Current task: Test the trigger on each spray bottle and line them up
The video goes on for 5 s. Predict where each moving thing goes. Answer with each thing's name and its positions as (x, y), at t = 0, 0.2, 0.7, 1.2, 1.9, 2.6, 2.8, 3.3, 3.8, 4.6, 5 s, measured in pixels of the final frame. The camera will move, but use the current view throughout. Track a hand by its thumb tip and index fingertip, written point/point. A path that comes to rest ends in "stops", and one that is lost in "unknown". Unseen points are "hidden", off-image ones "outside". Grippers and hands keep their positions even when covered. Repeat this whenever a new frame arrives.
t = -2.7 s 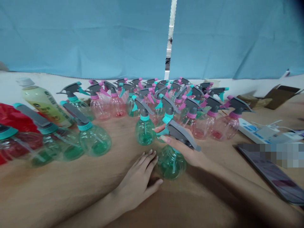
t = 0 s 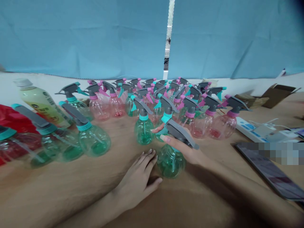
right hand: (162, 139)/(158, 136) (162, 139)/(158, 134) (162, 140)/(158, 134) (162, 139)/(158, 134) (161, 137)/(161, 137) (161, 139)/(159, 136) (161, 140)/(159, 136) (161, 140)/(159, 136) (162, 141)/(159, 134) (163, 137)/(163, 136) (162, 137)/(165, 139)

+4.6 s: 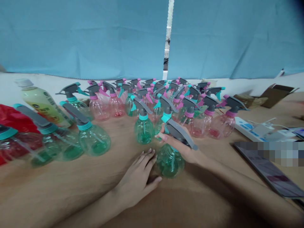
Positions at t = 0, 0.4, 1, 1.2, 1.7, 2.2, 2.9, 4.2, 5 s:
green spray bottle: (171, 154) (172, 154) (173, 153) (172, 154) (158, 159) (129, 166) (119, 146) (119, 129) (119, 129)
green spray bottle: (144, 125) (144, 125) (144, 125) (144, 125) (144, 125) (144, 125) (144, 125) (144, 125) (144, 132)
left hand: (160, 178)/(159, 159) (160, 178)/(158, 158) (158, 177)/(158, 155) (158, 177)/(158, 154) (153, 181)/(149, 155) (135, 189)/(124, 156) (113, 176)/(106, 155) (113, 176)/(113, 159) (129, 175)/(128, 156)
right hand: (162, 136)/(162, 135) (162, 137)/(164, 138) (161, 139)/(159, 134) (162, 139)/(158, 132) (146, 144)/(144, 127) (97, 161)/(108, 139) (110, 148)/(120, 132) (147, 132)/(149, 124) (138, 134)/(147, 120)

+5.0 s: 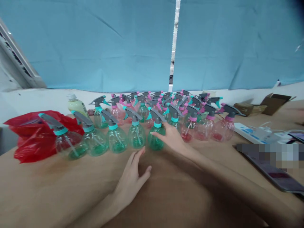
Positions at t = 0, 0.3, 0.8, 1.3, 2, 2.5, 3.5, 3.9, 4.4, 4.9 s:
green spray bottle: (157, 132) (164, 153) (184, 165) (185, 158) (178, 145) stops
left hand: (147, 165)/(145, 150) (168, 170)/(154, 143) (189, 183)/(177, 154) (193, 178)/(180, 148) (173, 172)/(165, 149) (172, 172)/(168, 151) stops
right hand: (153, 132)/(158, 123) (162, 154)/(164, 142) (171, 154)/(170, 142) (175, 144)/(171, 136) (168, 132)/(166, 133) (169, 131)/(169, 137) (169, 134)/(166, 131) (169, 135)/(166, 131) (170, 135)/(166, 131) (169, 133)/(167, 133)

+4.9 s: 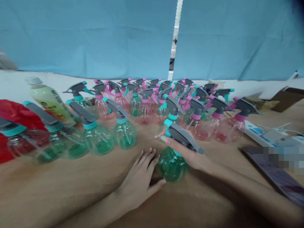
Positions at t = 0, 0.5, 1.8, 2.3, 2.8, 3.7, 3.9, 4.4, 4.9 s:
right hand: (163, 139)/(161, 138) (166, 138)/(164, 141) (164, 144)/(157, 131) (163, 145)/(158, 129) (164, 144)/(157, 130) (165, 139)/(168, 143) (165, 139)/(169, 145) (165, 140)/(161, 136) (165, 140)/(161, 136)

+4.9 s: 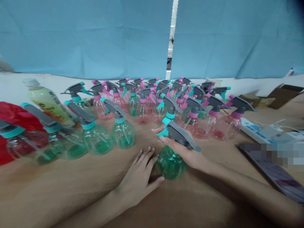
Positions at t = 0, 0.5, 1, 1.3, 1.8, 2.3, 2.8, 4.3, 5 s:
right hand: (162, 139)/(159, 134) (163, 140)/(159, 134) (162, 140)/(159, 134) (162, 140)/(159, 135) (162, 140)/(166, 142) (163, 142)/(160, 136) (163, 142)/(158, 134) (164, 141)/(159, 134) (163, 137)/(168, 145)

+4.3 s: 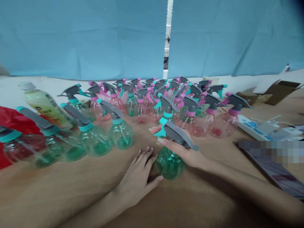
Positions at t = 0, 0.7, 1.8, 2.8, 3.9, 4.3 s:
green spray bottle: (172, 154) (174, 156) (175, 162) (145, 135) (145, 126) (145, 126)
left hand: (162, 178)/(157, 157) (162, 177)/(157, 156) (161, 177)/(156, 155) (133, 173)/(136, 164) (144, 164)/(146, 156) (148, 163)/(150, 156)
right hand: (161, 141)/(156, 134) (160, 137)/(165, 144) (163, 154)/(163, 139) (143, 142)/(150, 124) (164, 124)/(171, 114) (162, 126)/(169, 116)

